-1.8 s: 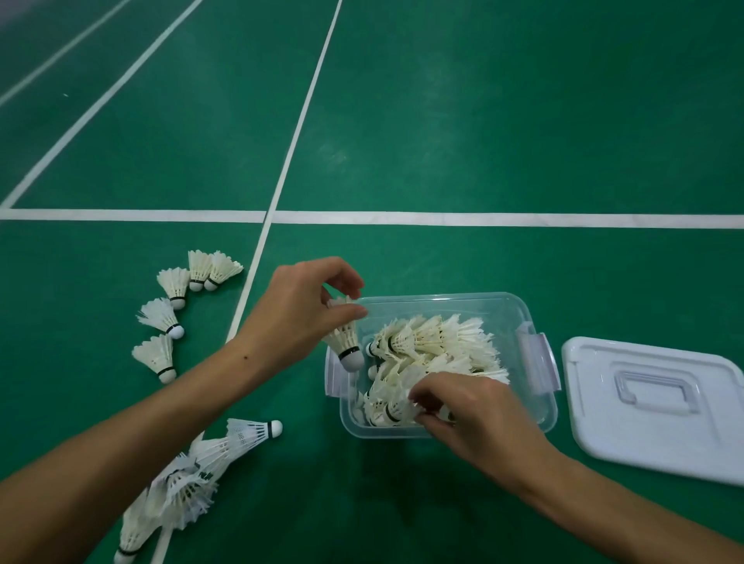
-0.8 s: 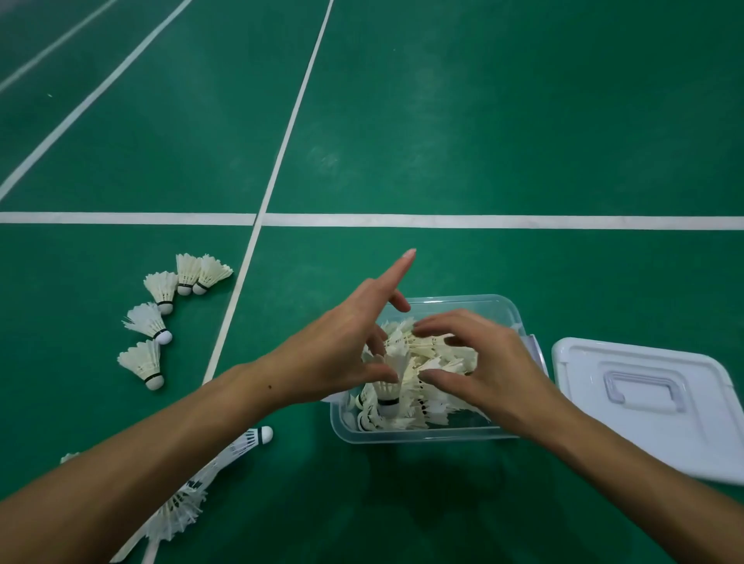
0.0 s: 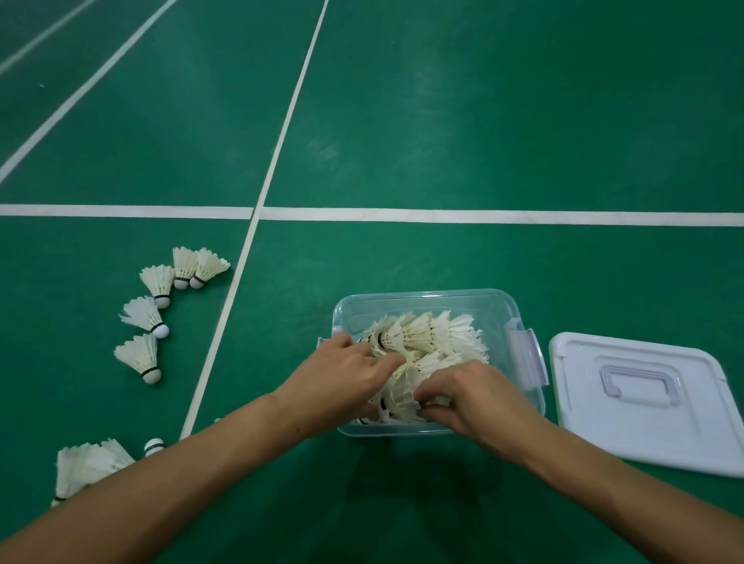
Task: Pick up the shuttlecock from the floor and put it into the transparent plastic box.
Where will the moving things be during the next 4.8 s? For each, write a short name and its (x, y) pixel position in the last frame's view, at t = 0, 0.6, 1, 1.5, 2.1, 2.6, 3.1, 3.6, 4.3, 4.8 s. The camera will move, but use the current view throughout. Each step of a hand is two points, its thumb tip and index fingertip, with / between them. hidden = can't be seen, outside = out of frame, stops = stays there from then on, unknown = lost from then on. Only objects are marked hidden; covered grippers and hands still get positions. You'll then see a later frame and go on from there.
white shuttlecock: (243, 434) (243, 434) (243, 434) (243, 434) (223, 431) (251, 432) (254, 419) (362, 349) (435, 398) (438, 401)
bluish-white shuttlecock: (201, 458) (201, 458) (201, 458) (201, 458) (201, 458) (213, 453) hidden hidden (189, 384) (189, 384)
white feather shuttlecock: (155, 449) (155, 449) (155, 449) (155, 449) hidden hidden (212, 432) (327, 324) (389, 338) (406, 341)
white feather shuttlecock: (171, 501) (171, 501) (171, 501) (171, 501) (167, 495) (184, 476) (173, 461) (283, 367) (348, 374) (361, 374)
left hand: (372, 412)/(398, 352) (394, 415)/(401, 352) (390, 392)/(390, 336) (187, 359)/(174, 306) (162, 533)/(175, 450) (196, 455)/(206, 421) (177, 426)/(181, 419) (286, 328)/(294, 318) (357, 336)/(363, 329) (381, 337)/(381, 334)
right hand: (414, 410)/(409, 400) (438, 409)/(439, 419) (446, 377)/(434, 371) (246, 336)/(246, 309) (209, 446)/(188, 425) (238, 430)/(218, 415) (236, 422)/(211, 395) (368, 344)/(364, 310) (438, 410)/(445, 400) (453, 414)/(452, 393)

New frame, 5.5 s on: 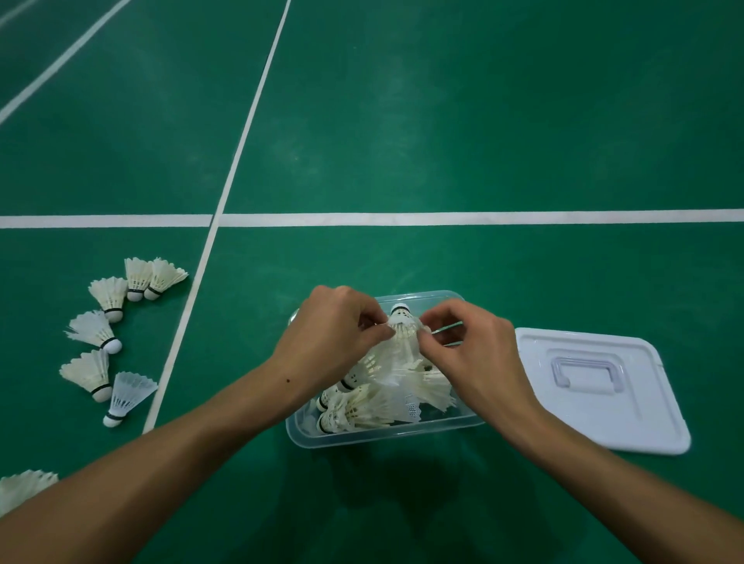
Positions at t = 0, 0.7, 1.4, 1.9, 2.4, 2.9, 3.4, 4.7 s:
bluish-white shuttlecock: (128, 397) (128, 397) (128, 397) (128, 397) (128, 397) (128, 397) (128, 397) (33, 446)
white feather shuttlecock: (402, 335) (412, 394) (399, 398) (399, 398) hidden hidden hidden hidden
white feather shuttlecock: (363, 370) (344, 389) (365, 362) (445, 342) (420, 397) (418, 397) (397, 403) hidden
white feather shuttlecock: (114, 458) (114, 458) (114, 458) (114, 458) (114, 458) (114, 458) hidden (169, 455)
left hand: (396, 323)/(388, 317) (379, 362)/(374, 347) (391, 320)/(383, 307) (407, 320)/(398, 318) (402, 423)/(400, 380) (412, 417)/(401, 373) (281, 374)/(266, 314) (13, 471)/(35, 450)
right hand: (420, 334)/(423, 329) (422, 385)/(422, 374) (423, 371)/(419, 336) (461, 359)/(467, 354) (442, 409)/(444, 410) (444, 417)/(442, 396) (343, 357)/(347, 327) (147, 454)/(137, 426)

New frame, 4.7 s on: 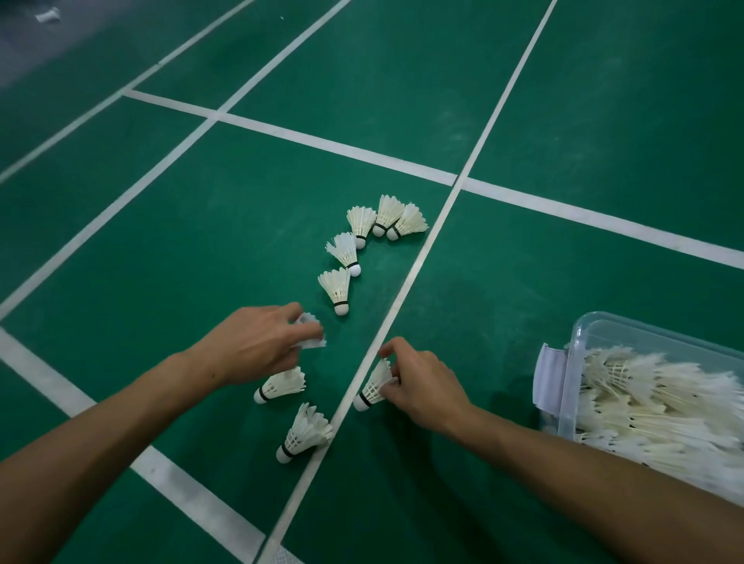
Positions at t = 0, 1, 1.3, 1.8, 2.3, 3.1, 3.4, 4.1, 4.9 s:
bluish-white shuttlecock: (308, 331) (480, 288) (629, 291) (627, 317) (690, 338) (645, 345) (644, 363) (725, 381) (667, 417)
white feather shuttlecock: (281, 385) (481, 321) (644, 332) (641, 357) (692, 376) (645, 407) (634, 413) (667, 429) hidden
white feather shuttlecock: (374, 385) outside (659, 407) (628, 411) (663, 430) hidden hidden hidden hidden
left hand: (299, 347)/(314, 337) (483, 356)/(479, 296) (632, 365)/(630, 291) (623, 397)/(627, 326) (687, 415)/(688, 344) (632, 370)/(648, 304) (628, 386)/(641, 355) (716, 424)/(709, 355) (640, 441)/(618, 396)
right hand: (387, 383)/(383, 353) outside (649, 422)/(659, 373) (589, 434)/(604, 374) (679, 409)/(693, 376) (643, 413)/(639, 404) (631, 416)/(622, 399) outside/(743, 400) (673, 438)/(671, 431)

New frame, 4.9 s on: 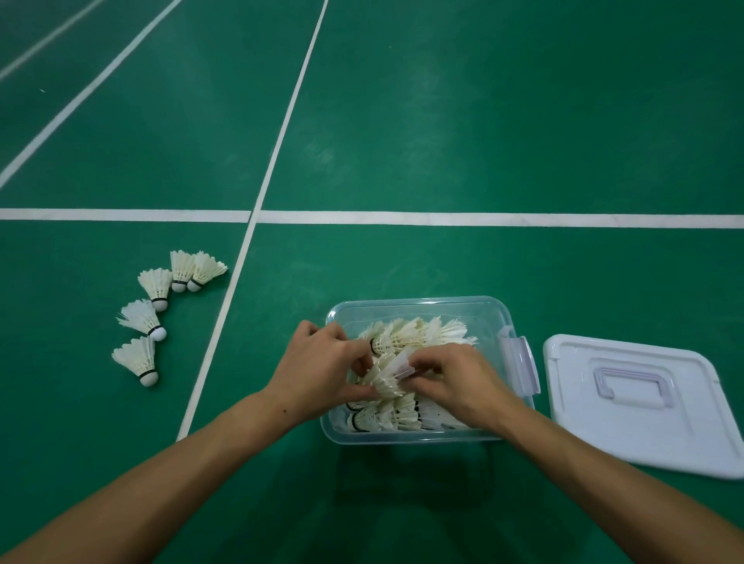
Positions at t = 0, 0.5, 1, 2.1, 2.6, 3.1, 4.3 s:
white feather shuttlecock: (126, 533) (126, 533) (126, 533) (114, 447) (100, 370) (97, 328) (288, 330)
white feather shuttlecock: (137, 359) (137, 359) (137, 359) (137, 359) (133, 340) (140, 328) (437, 320)
bright white feather shuttlecock: (143, 319) (143, 319) (143, 319) (143, 319) (143, 319) (143, 319) (323, 308)
left hand: (382, 396)/(367, 365) (372, 369)/(361, 324) (214, 387)/(197, 332) (116, 443)/(104, 444) (101, 362)/(93, 370) (112, 326)/(96, 329) (318, 341)/(308, 324)
right hand: (402, 383)/(403, 378) (424, 367)/(426, 344) (267, 380)/(277, 332) (125, 361)/(111, 331) (122, 343)/(127, 327) (130, 331)/(140, 315) (446, 324)/(455, 316)

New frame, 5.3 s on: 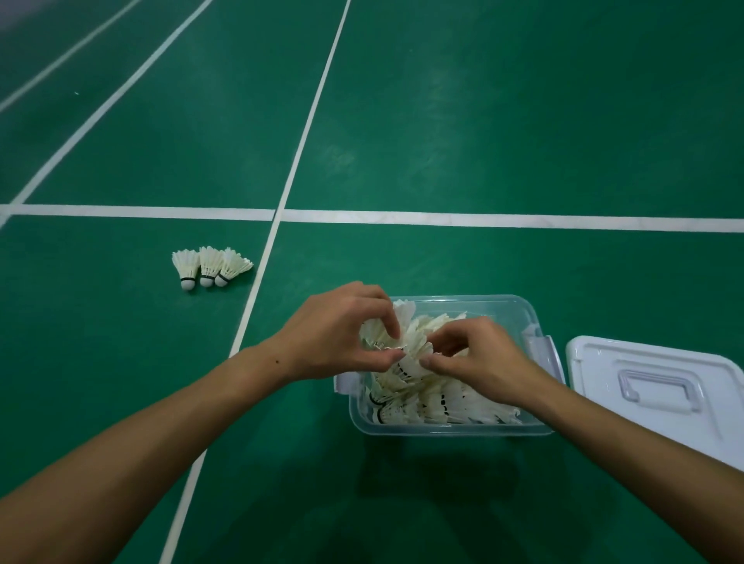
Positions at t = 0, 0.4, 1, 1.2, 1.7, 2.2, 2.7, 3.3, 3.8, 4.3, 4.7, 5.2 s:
white feather shuttlecock: (375, 331) (389, 319) (391, 320) (398, 334) (409, 338) (451, 310) (488, 314) (440, 356) (444, 347) hidden hidden hidden
bright white feather shuttlecock: (402, 316) (424, 308) (475, 312) (461, 345) (450, 362) (459, 362) hidden hidden hidden hidden hidden hidden
white feather shuttlecock: (186, 267) (186, 267) (186, 267) (186, 267) (186, 267) (186, 267) (186, 267) (186, 267) (186, 267) (186, 267) (186, 267) (192, 299)
left hand: (406, 354)/(396, 338) (417, 348)/(412, 326) (410, 345)/(409, 303) (422, 361)/(419, 327) (435, 368)/(433, 323) (473, 340)/(479, 268) (509, 337)/(519, 272) (456, 377)/(454, 337) (453, 369)/(455, 320) (316, 286)/(300, 243) (205, 271)/(189, 243) (209, 274)/(205, 266)
right hand: (420, 360)/(427, 354) (433, 328)/(429, 287) (488, 329)/(500, 322) (468, 356)/(481, 351) (458, 373)/(473, 373) (471, 331)/(469, 321) (502, 330)/(499, 327) (504, 361)/(508, 362) (504, 372)/(512, 358) (368, 276)/(384, 257) (235, 264)/(248, 249) (243, 268)/(233, 245)

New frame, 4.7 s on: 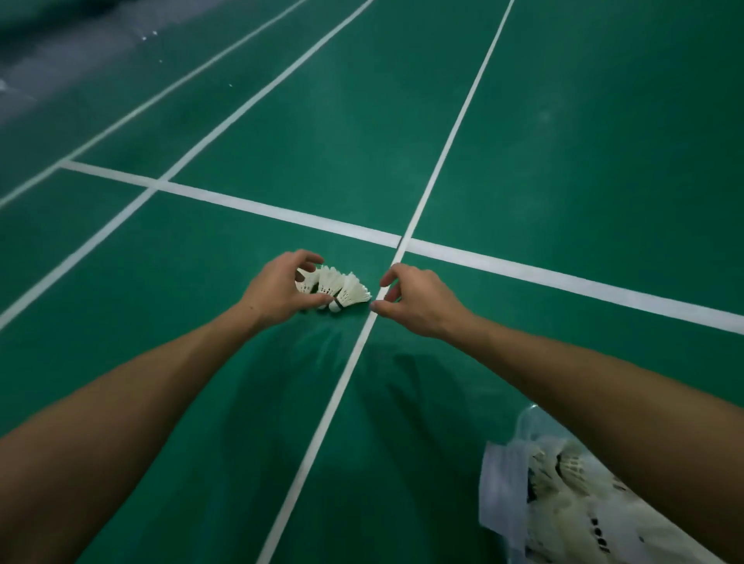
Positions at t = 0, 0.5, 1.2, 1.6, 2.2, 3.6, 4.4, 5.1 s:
white feather shuttlecock: (306, 283) (303, 316) (448, 388) (539, 514) (528, 530) outside outside outside
white feather shuttlecock: (328, 285) (333, 302) (513, 347) (619, 471) (608, 490) (672, 560) hidden hidden
white feather shuttlecock: (350, 293) (353, 303) (536, 394) outside outside outside outside hidden
left hand: (333, 302)/(321, 264) (327, 298)/(325, 288) (497, 354)/(483, 346) (602, 480)/(576, 454) (590, 497)/(571, 477) (672, 560)/(660, 512) outside outside/(652, 559)
right hand: (371, 304)/(384, 288) (365, 301)/(359, 272) (552, 409)/(557, 349) outside/(685, 535) outside/(585, 530) outside outside outside

